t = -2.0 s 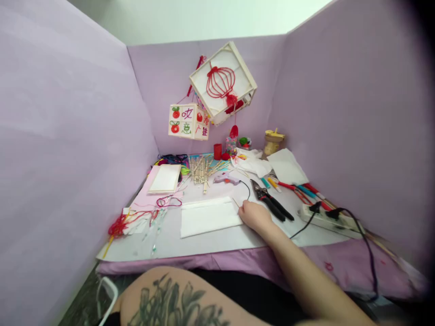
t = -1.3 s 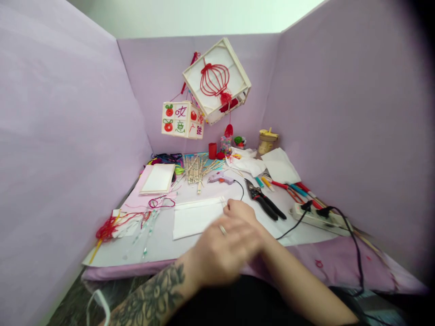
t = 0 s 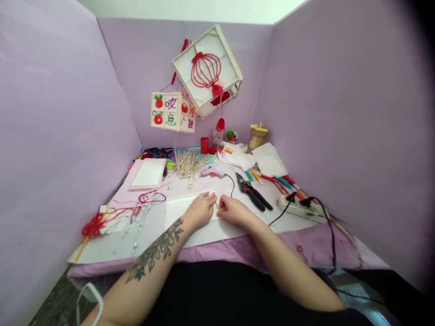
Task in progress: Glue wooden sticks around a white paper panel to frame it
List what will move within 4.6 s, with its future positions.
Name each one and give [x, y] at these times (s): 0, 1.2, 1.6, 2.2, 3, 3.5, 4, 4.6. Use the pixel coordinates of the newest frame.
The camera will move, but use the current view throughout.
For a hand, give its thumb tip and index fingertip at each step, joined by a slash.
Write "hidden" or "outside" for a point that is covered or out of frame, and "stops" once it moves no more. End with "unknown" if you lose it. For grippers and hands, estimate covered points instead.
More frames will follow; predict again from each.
left hand: [211, 206]/[218, 199] [212, 207]/[217, 198] [206, 207]/[205, 192] [189, 215]/[187, 201] [185, 225]/[188, 217] [180, 227]/[179, 230] [180, 228]/[180, 232] [169, 215]/[169, 201]
right hand: [220, 214]/[221, 208] [224, 215]/[215, 217] [224, 215]/[215, 215] [224, 216]/[216, 216] [223, 209]/[214, 207] [188, 185]/[187, 185] [180, 177]/[180, 175] [195, 191]/[192, 194]

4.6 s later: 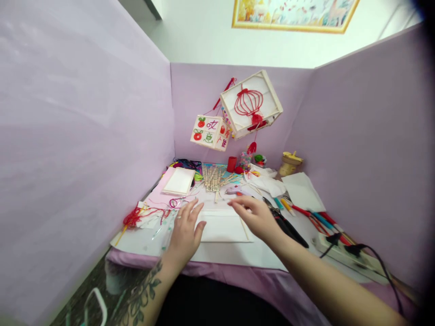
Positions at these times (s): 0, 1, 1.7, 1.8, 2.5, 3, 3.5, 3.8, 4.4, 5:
short wooden stick: [245, 229] [245, 229] [245, 229] [245, 229] [243, 218] [245, 201] [224, 195] [222, 197] stops
long wooden chopstick: [216, 203] hidden [271, 238] [260, 248] [225, 246] [225, 206] [225, 185] [223, 188] stops
clear plastic chopstick wrapper: [216, 203] [206, 194] [176, 208] [177, 214] [186, 216] [186, 216] hidden hidden hidden hidden
left hand: [202, 221]/[203, 208] [199, 228]/[195, 238] [186, 219]/[184, 222] [180, 216]/[177, 211] [227, 227]/[225, 235] [228, 198]/[225, 204] [227, 190]/[228, 189] [225, 196]/[225, 197] stops
right hand: [232, 204]/[227, 206] [305, 243]/[298, 227] [259, 233]/[254, 252] [251, 239]/[252, 263] [241, 222]/[247, 223] [243, 197]/[245, 204] [223, 198]/[223, 199] [223, 202]/[221, 203] [220, 202]/[219, 205] [241, 199]/[238, 197]

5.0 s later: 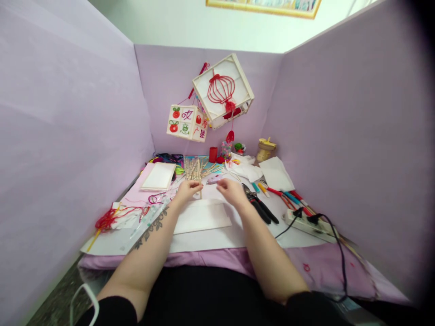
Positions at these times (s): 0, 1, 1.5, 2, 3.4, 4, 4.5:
black pruning shears: [260, 206] [218, 209] [209, 208] [211, 204] [215, 204] [252, 192] [262, 208]
short wooden stick: [201, 191] [199, 190] hidden hidden hidden [198, 189] [192, 184]
left hand: [204, 187]/[203, 189] [204, 187]/[204, 189] [203, 187]/[204, 189] [202, 187]/[204, 188] [204, 188]/[206, 189] [203, 185]/[200, 189] [191, 175]/[189, 178]
right hand: [219, 188]/[217, 186] [220, 218]/[218, 223] [213, 214]/[205, 215] [213, 206]/[207, 211] [218, 196]/[206, 208] [249, 200]/[255, 199] [212, 232]/[203, 224]

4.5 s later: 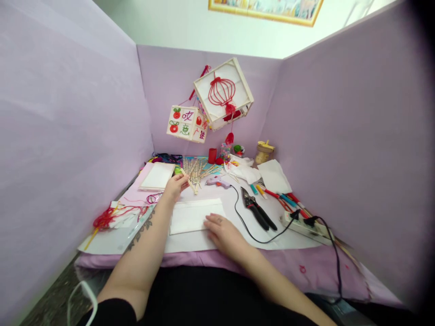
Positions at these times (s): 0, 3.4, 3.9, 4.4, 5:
purple hot glue gun: [217, 182] hidden [247, 181] [248, 187] [245, 188]
short wooden stick: [191, 185] [179, 200] [181, 193] [207, 200] [205, 214]
left hand: [190, 176]/[188, 178] [182, 194]/[182, 187] [185, 180]/[183, 172] [215, 193]/[213, 193] [210, 207]/[210, 209]

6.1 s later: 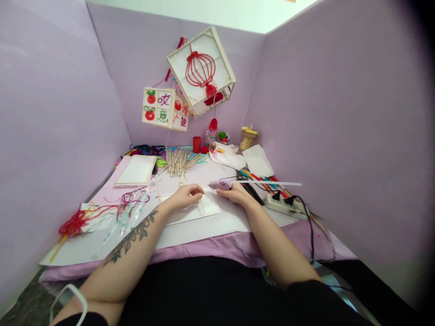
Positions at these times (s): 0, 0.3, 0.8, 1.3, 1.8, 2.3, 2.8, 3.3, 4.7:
purple hot glue gun: [221, 185] [223, 183] [222, 185] [220, 186] [220, 186] [220, 187] [221, 189] [221, 190] [227, 198]
right hand: [216, 191]/[221, 194] [218, 189]/[223, 194] [220, 193]/[222, 193] [219, 194]/[220, 193] [218, 194]/[220, 194] [219, 195]/[221, 196] [219, 197]/[221, 196] [219, 198]/[220, 196] [224, 207]/[224, 206]

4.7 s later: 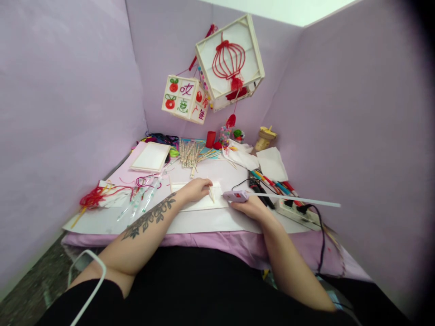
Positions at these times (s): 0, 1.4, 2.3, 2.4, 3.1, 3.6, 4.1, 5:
purple hot glue gun: [237, 196] [238, 205] [241, 200] [244, 198] [233, 169] stops
short wooden stick: [211, 195] [212, 195] [211, 194] [211, 195] [211, 194] [217, 193] [219, 197] [220, 198]
left hand: [208, 191]/[213, 187] [210, 195]/[213, 187] [210, 197]/[213, 187] [210, 197]/[213, 187] [210, 194]/[213, 187] [217, 186]/[218, 184] [219, 190]/[221, 190] [220, 191]/[222, 182]
right hand: [233, 204]/[233, 202] [236, 214]/[236, 212] [243, 211]/[238, 207] [245, 209]/[242, 203] [232, 174]/[232, 170] [234, 174]/[234, 170] [231, 199]/[228, 200] [230, 201]/[228, 202]

